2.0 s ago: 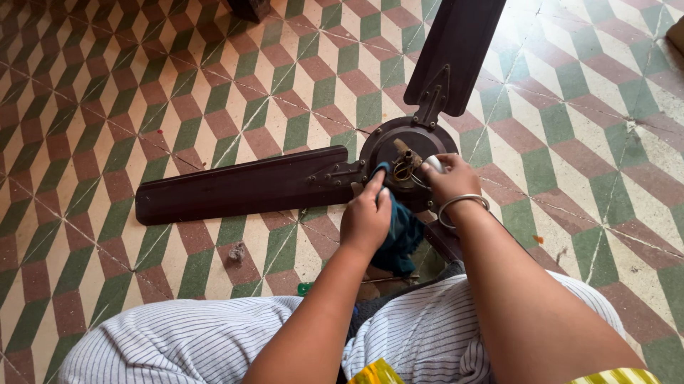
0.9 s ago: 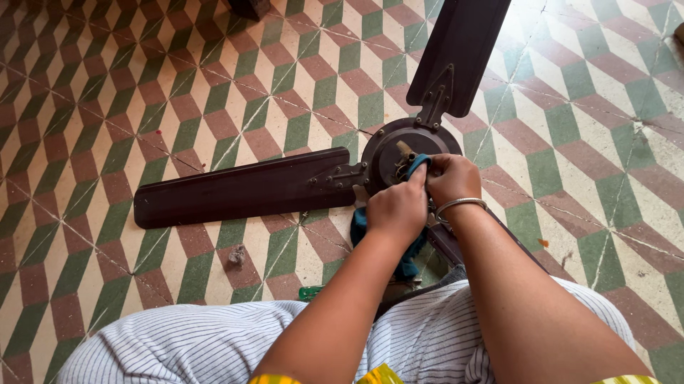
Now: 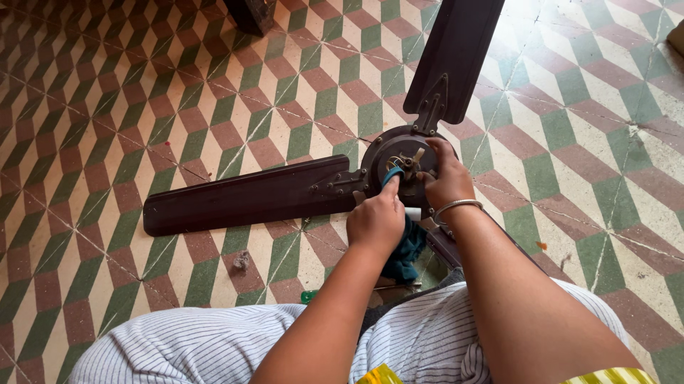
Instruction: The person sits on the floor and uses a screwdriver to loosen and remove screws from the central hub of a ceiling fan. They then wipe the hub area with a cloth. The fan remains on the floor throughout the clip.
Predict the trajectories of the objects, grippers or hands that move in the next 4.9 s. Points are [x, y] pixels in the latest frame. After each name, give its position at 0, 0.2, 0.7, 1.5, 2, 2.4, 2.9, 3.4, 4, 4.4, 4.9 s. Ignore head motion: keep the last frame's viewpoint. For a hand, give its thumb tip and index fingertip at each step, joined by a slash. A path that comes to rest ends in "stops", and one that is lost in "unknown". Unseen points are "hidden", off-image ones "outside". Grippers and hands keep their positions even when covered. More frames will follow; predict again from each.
teal cloth: [406, 247] [408, 252] [405, 252] [405, 256] [406, 250] [417, 225] [425, 220] [411, 229] [428, 230] [425, 231] [413, 234]
left hand: [398, 199]/[398, 177] [404, 206]/[411, 180] [397, 204]/[405, 177] [409, 198]/[411, 171] [408, 198]/[409, 177] [411, 193]/[401, 176] [417, 185]/[413, 172] [389, 186]/[391, 176] [409, 216]/[413, 191] [408, 211]/[399, 181] [404, 216]/[411, 191]
right hand: [421, 177]/[430, 142] [427, 171]/[414, 143] [432, 169]/[421, 149] [424, 170]/[423, 160] [433, 178]/[421, 166] [424, 176]/[422, 167] [429, 180]/[421, 170] [426, 179]/[421, 171] [421, 185]/[422, 175] [418, 185]/[421, 178] [431, 173]/[434, 172]

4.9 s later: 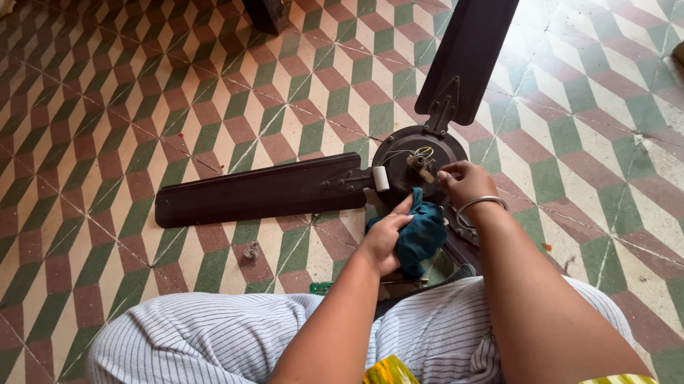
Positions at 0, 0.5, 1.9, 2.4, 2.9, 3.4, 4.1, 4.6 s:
left hand: [411, 215]/[419, 191] [416, 211]/[415, 198] [418, 164]/[416, 159] [414, 162]/[415, 155] [411, 156]/[412, 153] [414, 165]/[411, 161] stops
right hand: [439, 174]/[442, 173] [449, 182]/[449, 191] [438, 160]/[433, 155] [438, 166]/[439, 160] [435, 168]/[432, 162] [431, 187]/[432, 180] [424, 190]/[433, 183] [424, 190]/[432, 184]

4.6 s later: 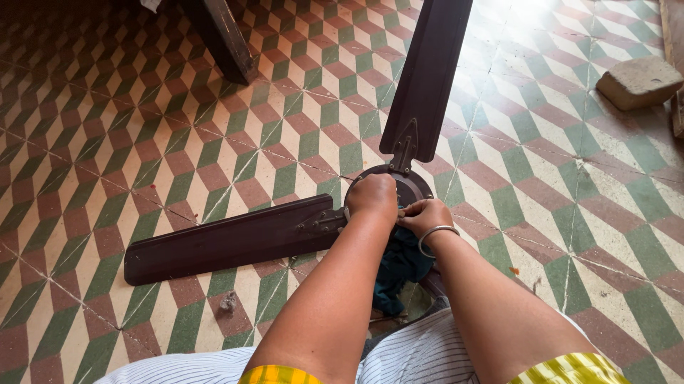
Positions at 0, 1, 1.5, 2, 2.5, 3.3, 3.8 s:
teal cloth: [400, 265] [402, 265] [410, 250] [412, 254] [412, 252] [412, 256] [413, 259]
left hand: [385, 203]/[382, 195] [385, 198]/[383, 194] [394, 195]/[391, 191] [389, 199]/[389, 196] [386, 199]/[384, 197] [391, 194]/[391, 194] [387, 253]/[376, 231]
right hand: [398, 221]/[405, 215] [399, 216]/[406, 206] [404, 179]/[405, 173] [411, 195]/[406, 192] [418, 193]/[412, 191] [415, 202]/[411, 198] [433, 196]/[436, 193]

